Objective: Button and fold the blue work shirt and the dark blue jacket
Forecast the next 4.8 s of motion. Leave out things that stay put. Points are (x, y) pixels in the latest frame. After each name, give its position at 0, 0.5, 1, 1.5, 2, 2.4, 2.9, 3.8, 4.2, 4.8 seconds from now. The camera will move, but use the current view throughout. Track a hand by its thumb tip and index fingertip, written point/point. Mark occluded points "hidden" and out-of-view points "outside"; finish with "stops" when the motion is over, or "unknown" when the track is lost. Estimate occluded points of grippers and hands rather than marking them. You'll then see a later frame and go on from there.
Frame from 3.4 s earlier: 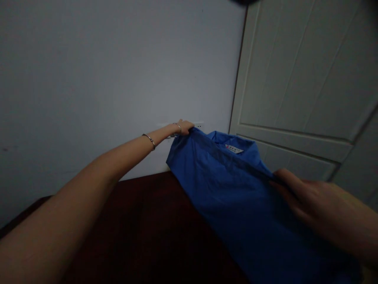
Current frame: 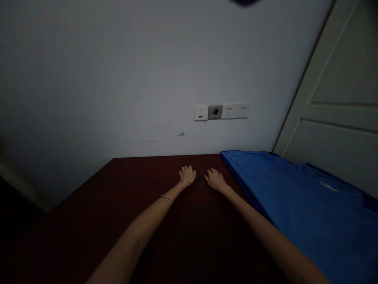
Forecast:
blue work shirt: (307, 211) (307, 211) (307, 211) (307, 211) (307, 211) (307, 211) (307, 211) (311, 208) (265, 159) (169, 114)
dark blue jacket: (259, 207) (259, 207) (259, 207) (259, 207) (259, 207) (259, 207) (259, 207) (291, 241) (289, 191) (189, 154)
right hand: (206, 176)/(208, 172) (204, 175)/(208, 170) (204, 175)/(208, 170) (205, 175)/(208, 170) (207, 179)/(207, 174) (245, 203)/(241, 194) (302, 273)/(295, 246) (331, 271)/(306, 255) (348, 206)/(341, 198) (228, 112)/(244, 127)

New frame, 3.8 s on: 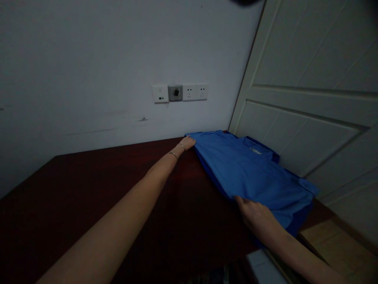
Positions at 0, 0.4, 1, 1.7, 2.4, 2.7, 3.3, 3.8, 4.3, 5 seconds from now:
blue work shirt: (245, 170) (215, 137) (102, 93) (14, 82) hidden hidden (77, 112) (106, 179) (111, 181) (107, 179)
dark blue jacket: (227, 197) (225, 160) (137, 140) (97, 141) (124, 117) (125, 127) (110, 133) (106, 214) (158, 163) (158, 163)
left hand: (193, 143)/(194, 144) (172, 127)/(175, 125) (36, 108)/(46, 99) outside outside outside outside (42, 228)/(50, 220) (114, 171)/(117, 171) (129, 163)/(134, 163)
right hand: (248, 209)/(237, 203) (257, 164)/(254, 159) (168, 90)/(189, 107) (111, 99)/(131, 94) unknown

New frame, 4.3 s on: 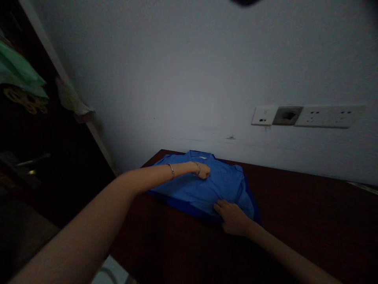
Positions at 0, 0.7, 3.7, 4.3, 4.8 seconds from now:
blue work shirt: (201, 185) (197, 182) (183, 219) (187, 207) (189, 209)
left hand: (204, 177)/(205, 179) (213, 174)/(215, 175) (169, 182)/(170, 175) (184, 175)/(184, 169) (180, 172)/(180, 171)
right hand: (226, 222)/(216, 212) (239, 171)/(236, 170) (207, 191)/(210, 182) (214, 179)/(214, 172) (234, 167)/(230, 168)

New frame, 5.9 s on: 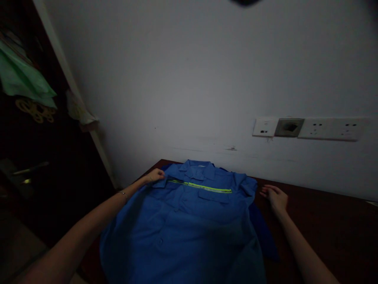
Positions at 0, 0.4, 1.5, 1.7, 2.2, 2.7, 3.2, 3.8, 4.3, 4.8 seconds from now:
right hand: (267, 190)/(266, 187) (265, 190)/(262, 187) (259, 187)/(256, 184) (241, 176)/(239, 174) (195, 181)/(194, 181) stops

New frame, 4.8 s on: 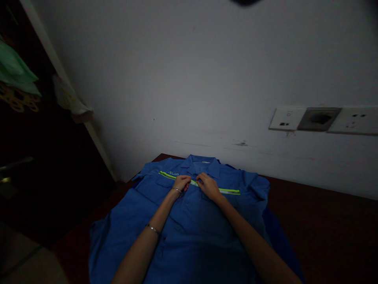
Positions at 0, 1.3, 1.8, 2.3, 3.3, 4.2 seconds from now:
left hand: (191, 179)/(192, 180) (195, 177)/(192, 182) (186, 171)/(187, 176) (160, 179)/(160, 183) (164, 186)/(159, 181) (164, 187)/(159, 184)
right hand: (198, 182)/(196, 181) (198, 180)/(197, 179) (203, 178)/(200, 177) (209, 184)/(202, 183) (170, 186)/(167, 181) (170, 184)/(169, 176)

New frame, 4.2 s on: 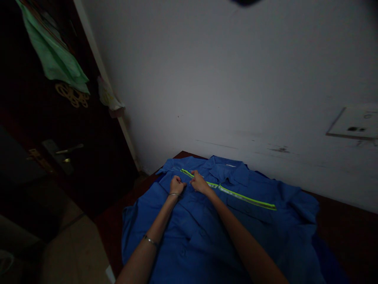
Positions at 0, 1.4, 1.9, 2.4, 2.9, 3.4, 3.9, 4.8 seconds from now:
left hand: (185, 185)/(181, 181) (188, 181)/(185, 186) (189, 180)/(184, 186) (182, 180)/(186, 177) (183, 180)/(187, 176) (189, 184)/(189, 184) (190, 182)/(187, 185) (190, 182)/(185, 186)

